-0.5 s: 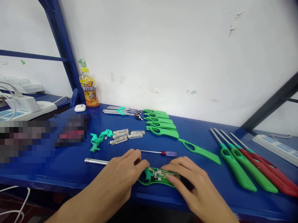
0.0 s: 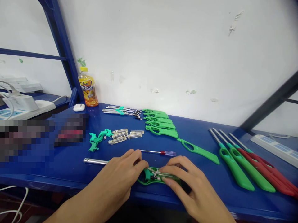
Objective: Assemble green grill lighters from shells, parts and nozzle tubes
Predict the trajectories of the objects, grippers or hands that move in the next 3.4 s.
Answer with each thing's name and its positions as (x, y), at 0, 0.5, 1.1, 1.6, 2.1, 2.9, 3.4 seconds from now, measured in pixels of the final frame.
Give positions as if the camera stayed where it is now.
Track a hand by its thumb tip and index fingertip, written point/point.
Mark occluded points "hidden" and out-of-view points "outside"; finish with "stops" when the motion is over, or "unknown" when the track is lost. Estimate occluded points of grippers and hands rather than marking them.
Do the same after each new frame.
green lighter body with metal nozzle tube: (150, 177) (150, 177) (150, 175) (146, 176) (146, 176) (144, 177) (144, 174)
green lighter cover shell: (200, 151) (200, 151) (200, 151) (200, 155) (156, 173) (147, 179) (150, 176)
left hand: (123, 171)/(144, 171) (123, 172)/(143, 170) (132, 165)/(148, 165) (129, 152)/(140, 149) (131, 156)/(144, 150) (130, 167)/(140, 170) (128, 165)/(136, 170)
right hand: (166, 176)/(157, 174) (163, 179)/(154, 176) (200, 154)/(193, 145) (196, 156)/(193, 150) (178, 184)/(171, 179) (157, 181)/(150, 182) (155, 178)/(148, 176)

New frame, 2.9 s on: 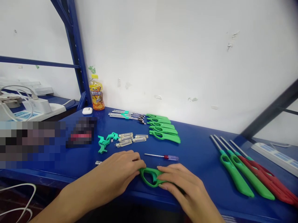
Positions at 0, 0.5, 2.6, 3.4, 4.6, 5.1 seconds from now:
green lighter body with metal nozzle tube: (150, 178) (150, 176) (149, 179) (152, 176) (159, 181) (155, 172)
green lighter cover shell: (157, 178) (158, 176) (160, 181) (163, 179) (171, 183) (167, 174)
teal nozzle collar: hidden hidden (120, 169) (137, 166) hidden (137, 167)
left hand: (136, 169)/(146, 172) (134, 167)/(141, 173) (119, 171)/(124, 173) (137, 167)/(137, 170) (143, 176)/(153, 178) (137, 168)/(150, 167)
right hand: (162, 183)/(156, 183) (161, 180)/(154, 178) (159, 185)/(150, 178) (162, 185)/(159, 171) (169, 184)/(164, 180) (170, 178)/(165, 173)

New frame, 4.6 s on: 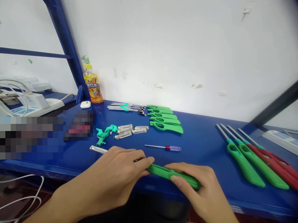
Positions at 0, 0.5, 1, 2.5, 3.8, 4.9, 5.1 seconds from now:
green lighter body with metal nozzle tube: (159, 172) (156, 163) (157, 171) (159, 169) (147, 165) stops
green lighter cover shell: (171, 174) (167, 165) (166, 171) (163, 168) (155, 167) stops
small screwdriver with red and purple handle: (167, 147) (167, 147) (167, 147) (167, 147) (166, 149) (175, 147) (179, 148)
teal nozzle collar: hidden (136, 158) hidden hidden (123, 159) (123, 159) hidden
left hand: (141, 168)/(152, 168) (135, 159)/(149, 158) (155, 172)/(159, 174) (152, 167)/(162, 165) (112, 135)/(115, 138) (130, 133)/(127, 137) (136, 138)/(133, 143)
right hand: (169, 174)/(164, 170) (170, 168)/(165, 163) (163, 177)/(159, 168) (165, 167)/(164, 177) (176, 155)/(173, 151) (191, 153)/(185, 151) (195, 153)/(190, 151)

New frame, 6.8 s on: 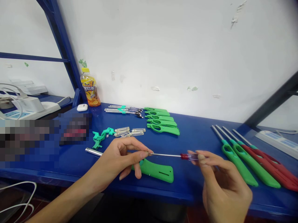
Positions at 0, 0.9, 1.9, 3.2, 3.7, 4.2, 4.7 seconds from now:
small screwdriver with red and purple handle: (181, 156) (181, 159) (183, 159) (183, 159) (177, 157) (172, 158) (173, 157)
left hand: (152, 152)/(152, 156) (153, 155)/(151, 160) (154, 154)/(152, 159) (154, 154)/(153, 159) (147, 144)/(147, 150) stops
right hand: (199, 160)/(202, 164) (198, 156)/(204, 155) (200, 155)/(204, 155) (201, 154)/(202, 156) (194, 160)/(192, 162) (180, 164)/(177, 162) (182, 160)/(178, 160)

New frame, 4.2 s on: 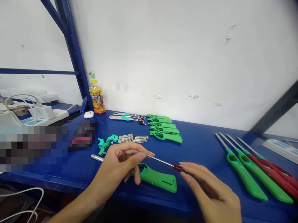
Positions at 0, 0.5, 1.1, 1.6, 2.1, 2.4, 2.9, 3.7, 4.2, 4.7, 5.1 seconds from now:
green lighter body with metal nozzle tube: (148, 175) (148, 175) (148, 175) (148, 175) (148, 175) (148, 175) (136, 170) (137, 170) (131, 175) stops
green lighter cover shell: (156, 179) (156, 179) (156, 179) (156, 179) (156, 179) (156, 179) (141, 169) (142, 169) (159, 177) stops
small screwdriver with red and purple handle: (175, 167) (175, 166) (176, 166) (185, 170) (198, 169) (189, 167) (187, 164) (184, 167) (181, 159) (180, 161) (178, 160)
teal nozzle collar: hidden hidden hidden hidden (133, 167) (133, 167) (133, 168) (134, 168) (123, 177) (121, 177) (121, 176)
left hand: (150, 152)/(150, 157) (150, 153)/(150, 158) (142, 156)/(150, 162) (151, 159)/(161, 156) (178, 176)/(187, 171) (175, 180)/(182, 182) (170, 173)/(181, 177) (169, 174)/(178, 177) (160, 185)/(173, 182) (155, 183)/(170, 177) (156, 184)/(170, 176)
right hand: (183, 173)/(180, 171) (185, 169)/(181, 169) (187, 167)/(183, 166) (197, 168)/(196, 164) (203, 155)/(201, 146) (188, 152)/(183, 146) (186, 147)/(180, 142) (179, 150)/(175, 140) (177, 152)/(175, 136) (186, 153)/(182, 137) (177, 158)/(176, 143)

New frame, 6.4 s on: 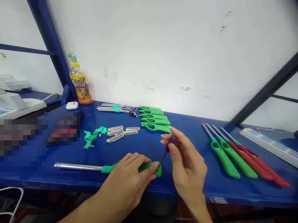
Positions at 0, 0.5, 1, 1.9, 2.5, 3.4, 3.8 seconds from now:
green lighter body with metal nozzle tube: (119, 167) (118, 167) (117, 168) (117, 168) (114, 171) stops
small screwdriver with red and purple handle: (167, 151) (169, 151) (169, 154) (168, 153) (167, 155) (168, 155) (169, 157)
teal nozzle collar: (106, 169) (105, 169) (105, 169) (104, 170) (99, 173) stops
left hand: (154, 170)/(160, 166) (154, 172)/(160, 166) (153, 173)/(160, 165) (153, 172)/(160, 164) (154, 177)/(160, 168) (152, 175)/(159, 166) (152, 175)/(160, 166)
right hand: (171, 146)/(169, 129) (166, 148)/(170, 139) (165, 150)/(171, 139) (171, 148)/(172, 138) (173, 151)/(173, 141) (174, 152)/(173, 141) (172, 151)/(174, 146)

